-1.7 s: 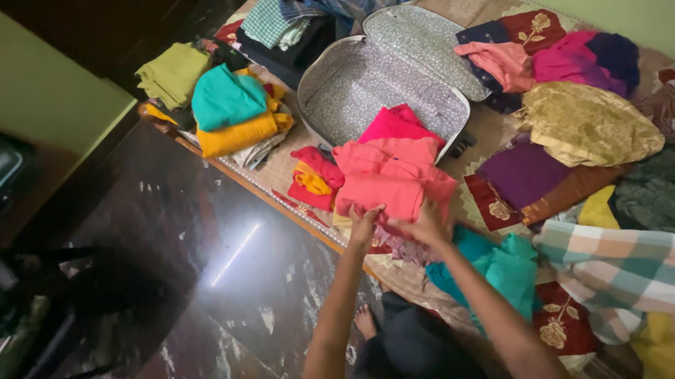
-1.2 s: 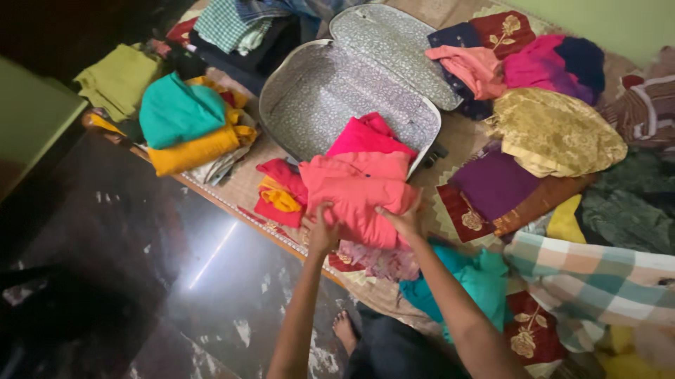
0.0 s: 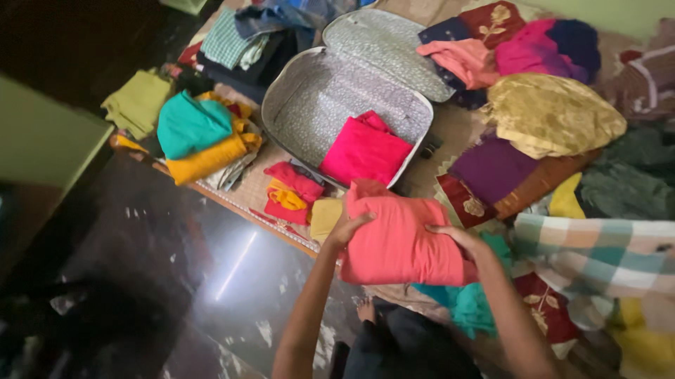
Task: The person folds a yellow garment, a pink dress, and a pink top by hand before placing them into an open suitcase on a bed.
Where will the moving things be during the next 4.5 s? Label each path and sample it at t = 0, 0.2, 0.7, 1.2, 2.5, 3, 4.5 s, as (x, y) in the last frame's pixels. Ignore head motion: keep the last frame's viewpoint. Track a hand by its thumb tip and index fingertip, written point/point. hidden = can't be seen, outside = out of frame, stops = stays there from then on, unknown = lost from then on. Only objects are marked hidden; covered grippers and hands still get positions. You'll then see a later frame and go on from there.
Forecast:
folded coral pink dress: (401, 238) (422, 243) (444, 196) (444, 184) (475, 161) stops
coral pink leggings: (463, 61) (463, 61) (463, 61) (463, 61) (473, 11) (399, 139) outside
left hand: (373, 218)/(362, 195) (397, 230)/(384, 191) (412, 223)/(390, 191) (425, 216)/(412, 189) (425, 217)/(431, 214) (343, 236)/(310, 254) outside
right hand: (431, 229)/(431, 236) (448, 235)/(452, 235) (467, 199)/(478, 184) (449, 170)/(456, 152) (488, 23)/(491, 17) (323, 187)/(307, 173) outside

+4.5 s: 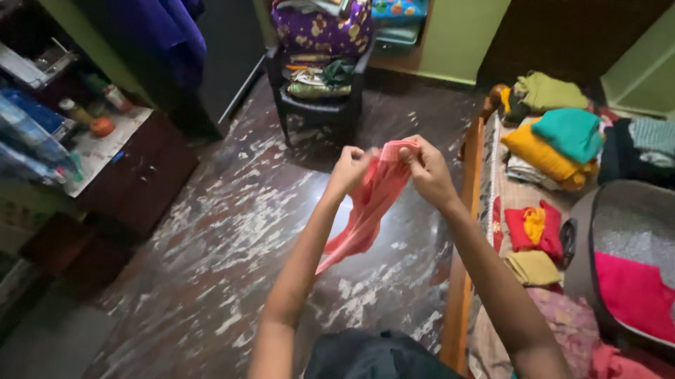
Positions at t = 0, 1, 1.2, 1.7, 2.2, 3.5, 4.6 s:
coral pink leggings: (371, 200) (395, 202) (390, 207) (388, 210) (392, 213) (396, 217) (357, 205)
left hand: (372, 149)/(363, 154) (375, 177)/(377, 162) (378, 176)/(381, 145) (388, 160)/(382, 161) (362, 157)/(372, 147) (355, 222)/(381, 198) (338, 206)/(334, 172)
right hand: (401, 149)/(396, 149) (455, 169)/(428, 161) (440, 188)/(412, 169) (431, 204)/(443, 199) (445, 209)/(444, 207) (446, 161)/(443, 155) (395, 130)/(392, 128)

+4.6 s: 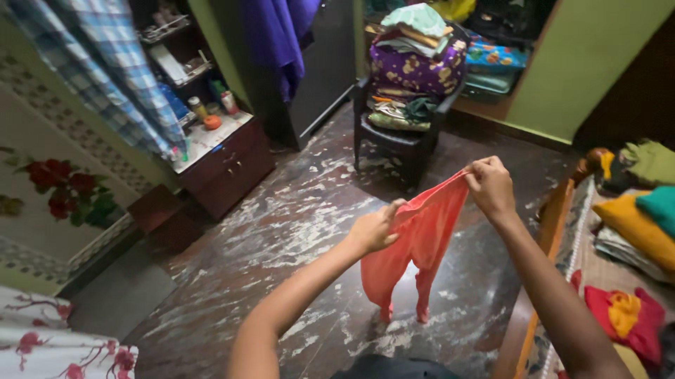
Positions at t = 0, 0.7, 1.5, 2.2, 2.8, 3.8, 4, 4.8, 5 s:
coral pink leggings: (413, 237) (381, 233) (365, 240) (369, 240) (373, 219) (383, 200) (385, 210) (404, 234) (406, 235)
left hand: (397, 233)/(400, 200) (360, 233)/(367, 203) (356, 225)/(346, 203) (368, 197)/(358, 195) (382, 170)/(347, 158) (383, 137)/(343, 109) (381, 166)/(373, 122) (386, 184)/(412, 154) (388, 175)/(406, 159)
right hand: (468, 173)/(466, 171) (407, 175)/(410, 168) (379, 199)/(377, 184) (381, 210)/(382, 193) (383, 213)/(394, 182) (397, 238)/(393, 230) (413, 237)/(404, 226) (417, 185)/(410, 175) (423, 187)/(417, 176)

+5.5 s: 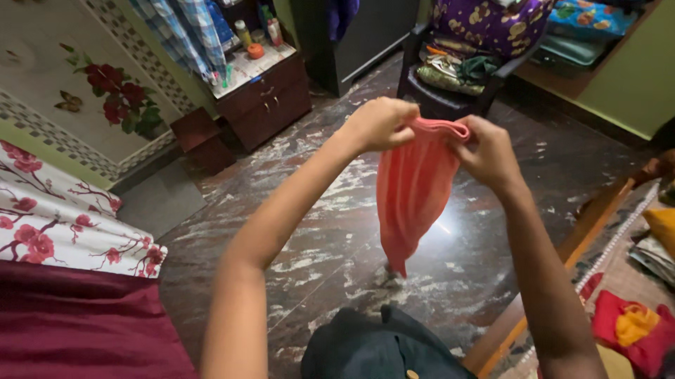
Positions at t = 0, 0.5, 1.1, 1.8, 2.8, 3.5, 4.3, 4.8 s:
coral pink leggings: (413, 189) (408, 190) (408, 192) (399, 201) (429, 146) (450, 151) (440, 135) (425, 183)
left hand: (407, 131)/(409, 121) (411, 140)/(433, 137) (418, 147)/(438, 128) (431, 148)/(426, 139) (358, 214)/(391, 218) (406, 221)/(398, 207) (430, 158)/(431, 143) (451, 123)/(436, 98)
right hand: (449, 139)/(451, 129) (457, 147)/(463, 139) (449, 140)/(455, 118) (406, 158)/(417, 120) (465, 104)/(459, 69) (491, 65)/(498, 44) (455, 69)/(474, 48) (435, 100)/(446, 94)

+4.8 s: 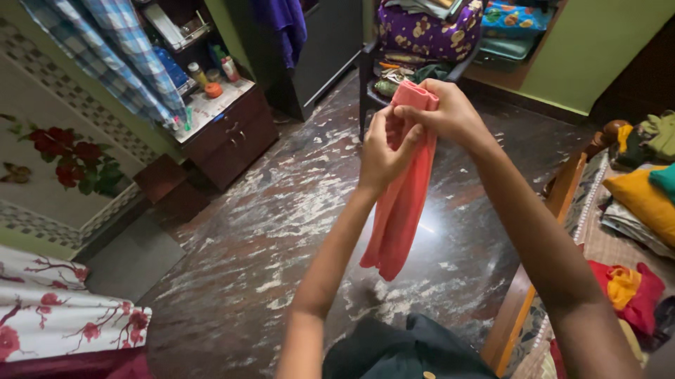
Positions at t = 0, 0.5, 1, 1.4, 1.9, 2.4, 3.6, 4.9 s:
coral pink leggings: (406, 189) (397, 182) (395, 190) (385, 200) (401, 190) (396, 187) (411, 192) (411, 206)
left hand: (419, 130)/(400, 109) (378, 109)/(384, 108) (395, 146)/(390, 121) (384, 166)/(379, 121) (400, 161)/(385, 121) (379, 139)/(378, 129) (399, 151)/(420, 147) (417, 132)/(411, 129)
right hand: (400, 111)/(408, 104) (411, 114)/(412, 117) (409, 132)/(402, 124) (407, 137)/(395, 120) (408, 140)/(398, 130) (418, 138)/(421, 122) (436, 134)/(440, 121) (406, 161)/(419, 102)

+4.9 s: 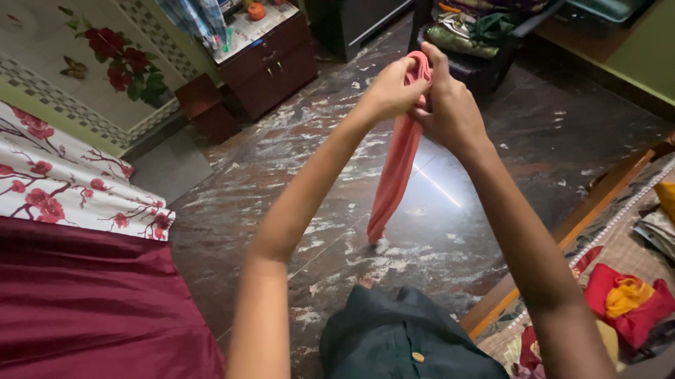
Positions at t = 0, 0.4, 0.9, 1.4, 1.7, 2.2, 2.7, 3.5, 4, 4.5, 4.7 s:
coral pink leggings: (399, 158) (402, 145) (430, 128) (371, 74) (274, 113) (366, 166) (372, 153) (379, 129) (373, 134) (360, 139) (369, 152)
left hand: (427, 80)/(423, 76) (407, 65)/(383, 49) (435, 34)/(407, 20) outside (85, 31)/(94, 29) (202, 86)/(213, 85) (312, 101)/(308, 88) (365, 78)/(363, 71) (332, 136)/(366, 119) (322, 134)/(351, 120) (357, 135)/(367, 134)
right hand: (402, 108)/(425, 42) (413, 109)/(454, 43) (433, 188)/(411, 200) (437, 183)/(407, 164) (474, 156)/(451, 144) (508, 109)/(509, 108) (390, 111)/(397, 110) (395, 88)/(381, 94) (378, 119)/(388, 115) (363, 156)/(368, 141) (368, 175)/(358, 140)

